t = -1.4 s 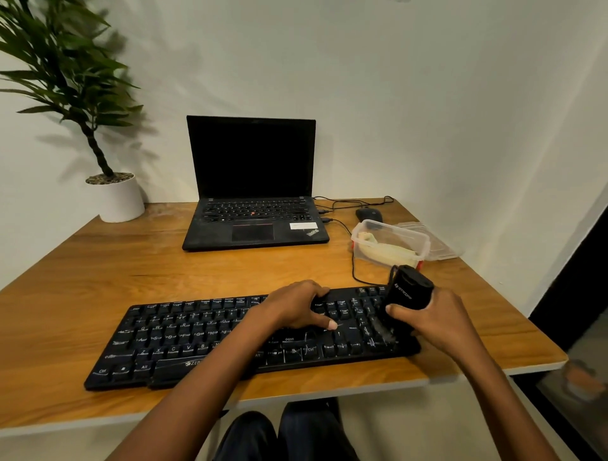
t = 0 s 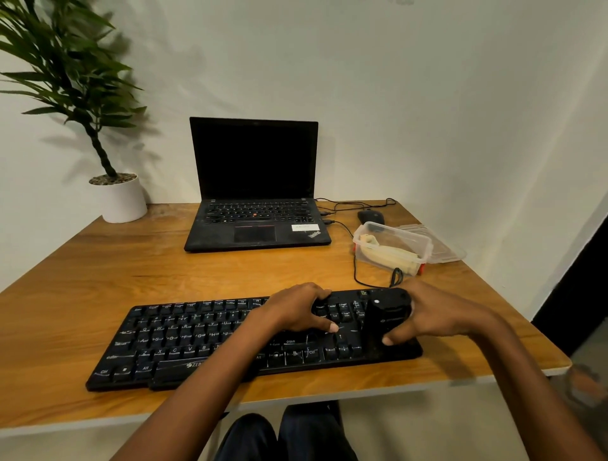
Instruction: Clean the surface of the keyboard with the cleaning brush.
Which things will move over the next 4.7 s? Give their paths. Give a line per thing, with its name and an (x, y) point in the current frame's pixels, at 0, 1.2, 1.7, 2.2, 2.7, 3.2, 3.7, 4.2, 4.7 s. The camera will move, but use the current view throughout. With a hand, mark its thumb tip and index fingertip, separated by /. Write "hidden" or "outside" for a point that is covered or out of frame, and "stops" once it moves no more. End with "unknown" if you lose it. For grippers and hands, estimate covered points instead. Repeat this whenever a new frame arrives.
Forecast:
black cleaning brush: (388, 318) (388, 308) (396, 312) (386, 305) (388, 298) (385, 299) (374, 295) (388, 294) (374, 287)
right hand: (384, 340)/(370, 315) (372, 323)/(376, 303) (371, 313)/(384, 302) (362, 312)/(371, 297) (365, 305)/(375, 291) (360, 304)/(369, 294) (351, 304)/(361, 292) (365, 300)/(375, 291) (353, 292)/(365, 278)

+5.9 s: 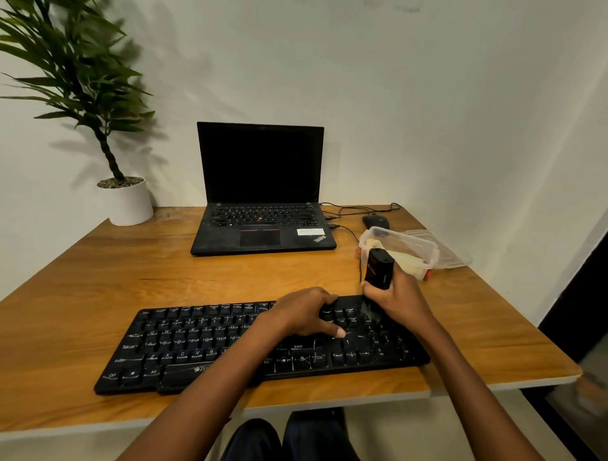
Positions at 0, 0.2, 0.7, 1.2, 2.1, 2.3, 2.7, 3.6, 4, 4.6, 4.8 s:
black cleaning brush: (378, 275) (373, 285) (382, 298) (385, 309) (380, 313) (367, 283) (367, 288) (364, 281) (362, 282) (372, 306) (371, 297)
right hand: (359, 282)/(370, 265) (352, 292)/(363, 276) (360, 306)/(369, 291) (363, 319)/(373, 310) (357, 320)/(368, 308) (348, 290)/(360, 280) (344, 298)/(354, 286) (346, 289)/(356, 277) (342, 290)/(353, 271) (350, 314)/(360, 301) (351, 305)/(363, 289)

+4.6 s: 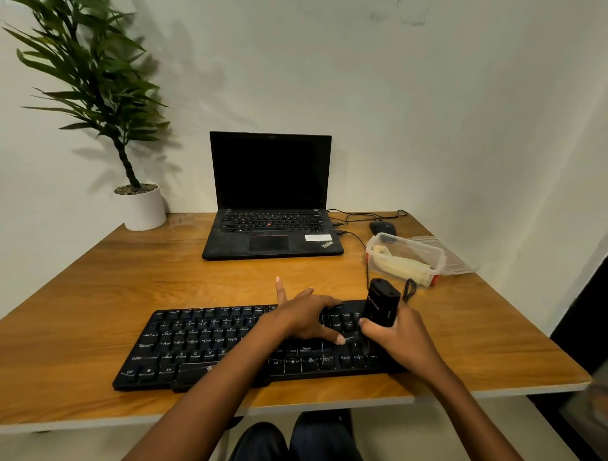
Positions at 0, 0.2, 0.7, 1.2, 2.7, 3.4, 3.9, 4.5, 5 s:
black cleaning brush: (379, 309) (378, 300) (383, 315) (387, 314) (365, 311) (362, 308) (377, 326) (371, 313) (370, 313)
left hand: (345, 336)/(340, 296) (344, 336)/(339, 295) (345, 336)/(340, 295) (345, 336)/(341, 287) (331, 372)/(325, 288) stops
right hand: (357, 316)/(367, 305) (359, 308)/(370, 292) (359, 319)/(370, 306) (362, 331)/(367, 306) (360, 335)/(351, 304) (359, 336)/(348, 310) (352, 340)/(365, 331) (348, 321)/(365, 320) (348, 317)/(361, 318)

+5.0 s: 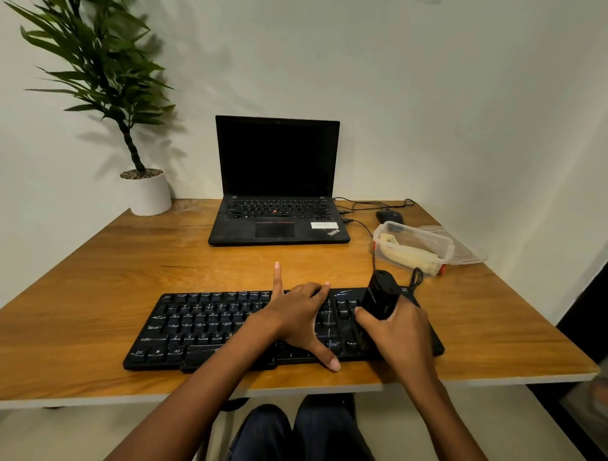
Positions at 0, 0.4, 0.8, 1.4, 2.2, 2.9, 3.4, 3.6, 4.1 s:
black cleaning brush: (378, 300) (386, 315) (385, 314) (374, 317) (368, 304) (363, 261) (356, 264) (342, 268) (357, 270)
left hand: (338, 357)/(331, 273) (338, 357)/(330, 273) (338, 357)/(331, 273) (338, 356)/(330, 273) (339, 356)/(330, 272) (312, 355)/(309, 275) stops
right hand: (356, 304)/(369, 305) (360, 318)/(375, 317) (361, 316)/(375, 315) (348, 321)/(361, 321) (345, 310)/(357, 308) (353, 280)/(352, 253) (359, 287)/(349, 261) (341, 285)/(344, 254) (351, 292)/(347, 263)

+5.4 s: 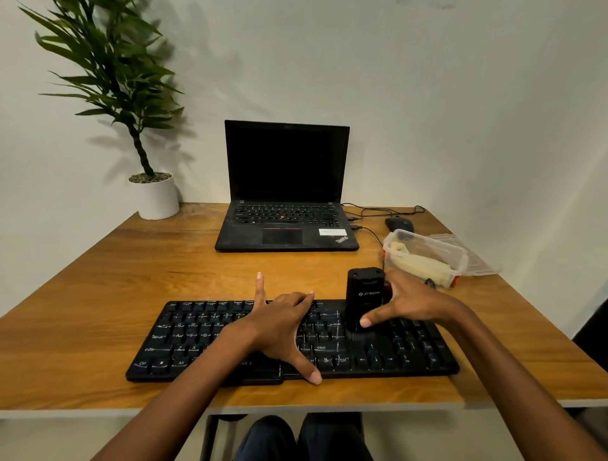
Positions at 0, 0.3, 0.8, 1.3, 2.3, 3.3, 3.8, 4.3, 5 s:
black cleaning brush: (365, 297) (366, 286) (382, 289) (387, 285) (337, 274) (320, 273) (325, 277) (311, 279) (320, 278)
left hand: (319, 369)/(314, 282) (319, 369)/(314, 282) (320, 369)/(313, 282) (319, 371)/(313, 283) (195, 282)/(208, 296) (189, 286)/(202, 297) stops
right hand: (359, 319)/(358, 289) (353, 306)/(355, 278) (368, 310)/(370, 278) (370, 302)/(384, 279) (326, 295)/(325, 261) (314, 298)/(310, 263) (318, 298)/(312, 262) (306, 302)/(299, 267) (310, 300)/(307, 264)

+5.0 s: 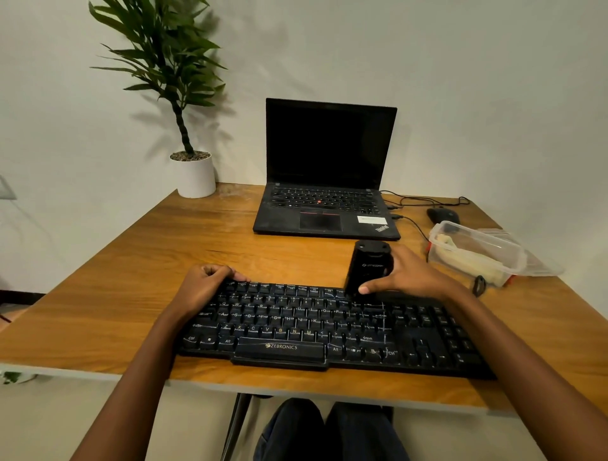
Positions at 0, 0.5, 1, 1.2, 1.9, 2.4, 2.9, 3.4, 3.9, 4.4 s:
black cleaning brush: (369, 268) (365, 262) (361, 270) (351, 264) (351, 264) (344, 264) (352, 264) (335, 266) (334, 261) (349, 246)
right hand: (357, 290)/(355, 252) (352, 282)/(353, 247) (350, 291)/(350, 255) (341, 286)/(338, 250) (339, 284)/(338, 247) (333, 285)/(331, 249) (345, 288)/(338, 256) (327, 288)/(321, 251) (324, 281)/(322, 247) (334, 261)/(342, 232)

